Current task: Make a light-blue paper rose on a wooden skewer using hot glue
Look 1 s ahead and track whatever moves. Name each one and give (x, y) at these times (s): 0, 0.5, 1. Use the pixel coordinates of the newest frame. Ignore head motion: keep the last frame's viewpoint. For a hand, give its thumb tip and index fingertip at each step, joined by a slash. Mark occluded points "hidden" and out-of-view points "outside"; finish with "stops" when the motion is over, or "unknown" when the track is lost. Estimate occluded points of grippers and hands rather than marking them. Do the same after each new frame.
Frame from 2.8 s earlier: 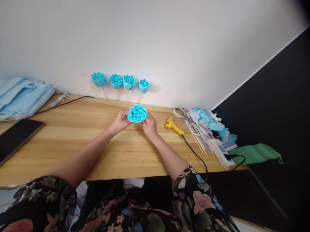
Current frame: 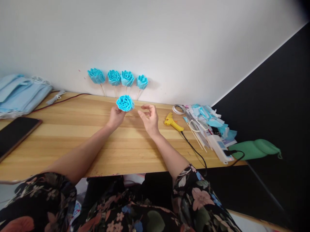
right hand: (138, 110)/(142, 107) (142, 111)/(146, 116) (141, 111)/(138, 113)

